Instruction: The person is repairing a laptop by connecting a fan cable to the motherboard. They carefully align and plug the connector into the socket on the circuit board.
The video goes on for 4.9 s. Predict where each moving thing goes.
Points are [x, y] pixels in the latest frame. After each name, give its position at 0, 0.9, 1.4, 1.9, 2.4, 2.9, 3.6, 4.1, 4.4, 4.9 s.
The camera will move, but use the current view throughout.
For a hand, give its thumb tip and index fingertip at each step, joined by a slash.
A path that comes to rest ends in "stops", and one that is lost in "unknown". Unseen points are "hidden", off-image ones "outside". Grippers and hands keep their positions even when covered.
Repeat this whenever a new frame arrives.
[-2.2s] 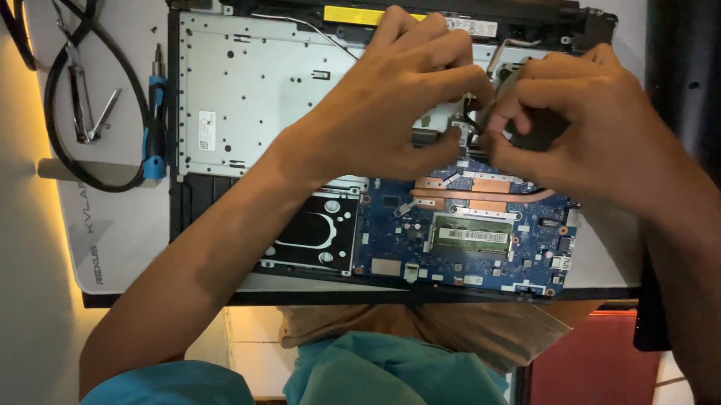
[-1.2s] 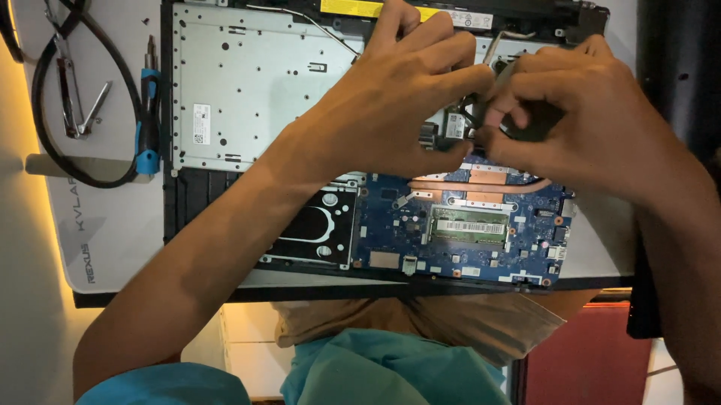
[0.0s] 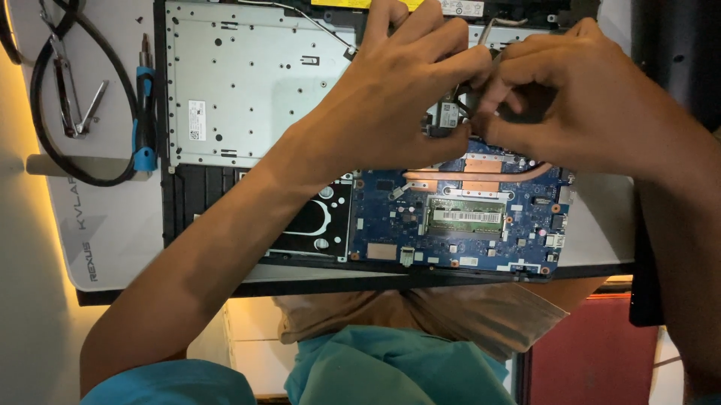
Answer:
thin black cable with connector: [464, 107] [465, 104] [473, 105] [472, 101] [479, 100] [479, 98] [486, 99] [484, 104] [489, 106] [492, 115]
left hand: [469, 119]/[478, 77] [468, 114]/[489, 66] [446, 95]/[470, 89] [459, 89]/[465, 85] [440, 100]/[470, 103] [437, 105]/[471, 101] [440, 91]/[448, 98] [448, 111]/[463, 111] [455, 115]/[454, 110] [462, 135]/[480, 129]
right hand: [491, 131]/[503, 124] [519, 142]/[505, 131] [507, 152]/[500, 135] [530, 150]/[491, 130] [530, 129]/[489, 95] [524, 130]/[494, 100] [529, 135]/[500, 110] [525, 152]/[494, 132] [518, 155]/[497, 135] [572, 114]/[528, 87]

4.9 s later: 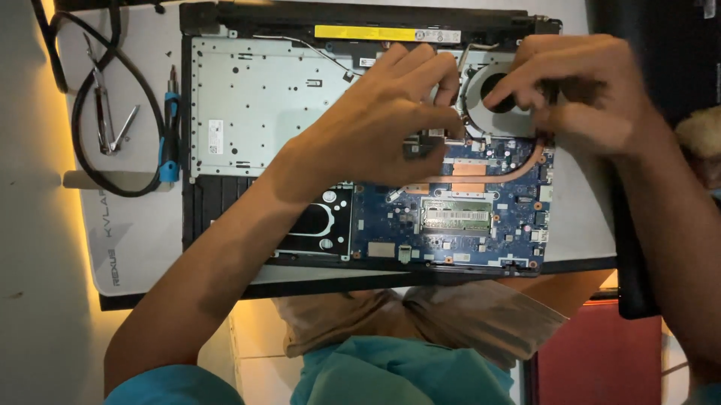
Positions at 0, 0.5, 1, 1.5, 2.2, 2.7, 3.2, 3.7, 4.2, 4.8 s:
left hand: [439, 147]/[454, 140] [437, 145]/[461, 132] [439, 146]/[448, 120] [427, 108]/[441, 95] [430, 114]/[432, 113] [437, 137]/[455, 130] [446, 138]/[459, 122] [476, 144]/[473, 129] [467, 137]/[481, 123] [474, 143]/[471, 128]
right hand: [543, 126]/[499, 104] [531, 125]/[497, 117] [503, 134]/[473, 106] [496, 145]/[462, 120] [494, 164]/[464, 131] [520, 140]/[493, 114] [522, 139]/[505, 112] [513, 165]/[491, 150] [512, 172]/[495, 147] [515, 168]/[490, 150]

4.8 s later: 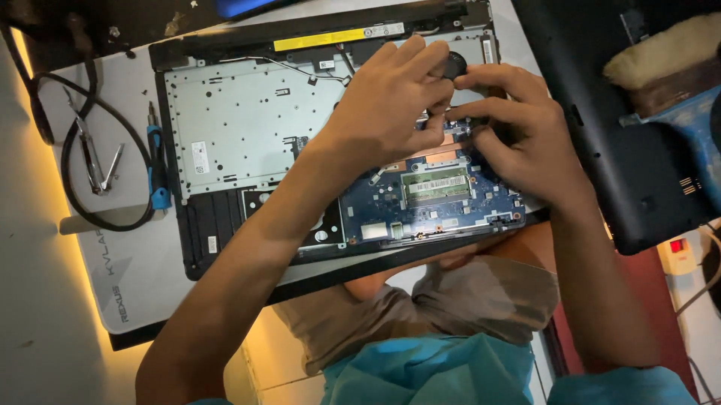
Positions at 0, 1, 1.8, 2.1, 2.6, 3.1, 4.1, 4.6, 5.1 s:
left hand: [440, 117]/[434, 105] [425, 116]/[422, 111] [427, 116]/[422, 112] [428, 109]/[422, 106] [434, 107]/[427, 104] [433, 115]/[424, 111] [426, 110]/[423, 102] [425, 123]/[423, 118] [430, 121]/[426, 112]
right hand: [483, 133]/[455, 120] [470, 140]/[446, 126] [468, 141]/[444, 125] [475, 139]/[444, 123] [474, 135]/[451, 109] [469, 140]/[453, 112] [468, 141]/[448, 116] [467, 143]/[452, 111] [455, 144]/[449, 111]

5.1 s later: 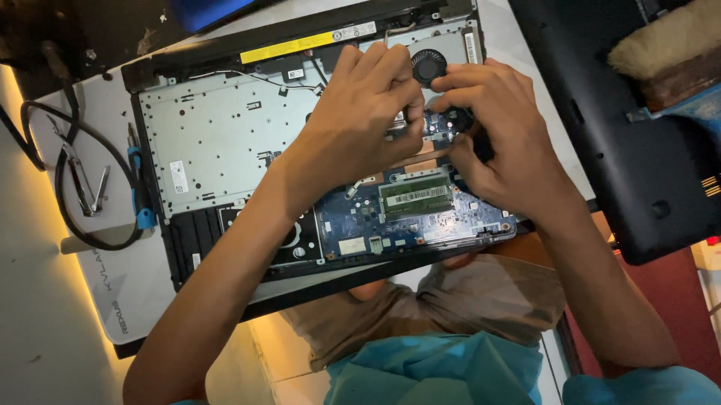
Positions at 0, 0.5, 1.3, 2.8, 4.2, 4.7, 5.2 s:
left hand: [418, 121]/[411, 114] [413, 127]/[409, 121] [415, 126]/[407, 123] [409, 119]/[407, 117] [399, 136]/[400, 124] [396, 150]/[396, 134] [401, 148]/[404, 141]
right hand: [446, 145]/[436, 111] [456, 144]/[439, 112] [455, 143]/[438, 114] [450, 143]/[430, 114] [462, 125]/[454, 129] [457, 141]/[433, 144] [442, 150]/[443, 143]

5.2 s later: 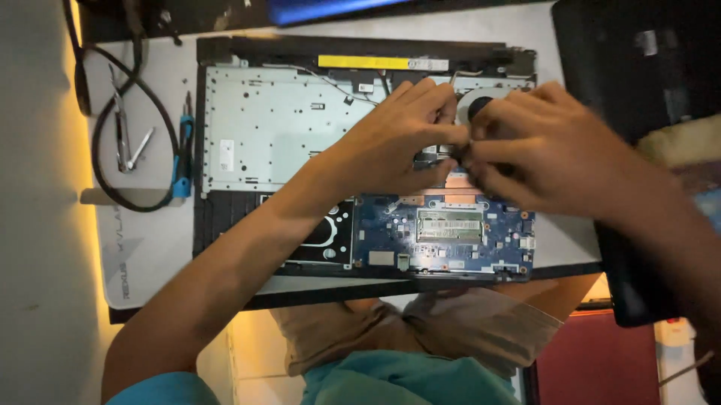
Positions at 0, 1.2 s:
thin black cable with connector: [464, 152] [454, 130]
left hand: [447, 160]/[453, 153] [385, 154]/[385, 82]

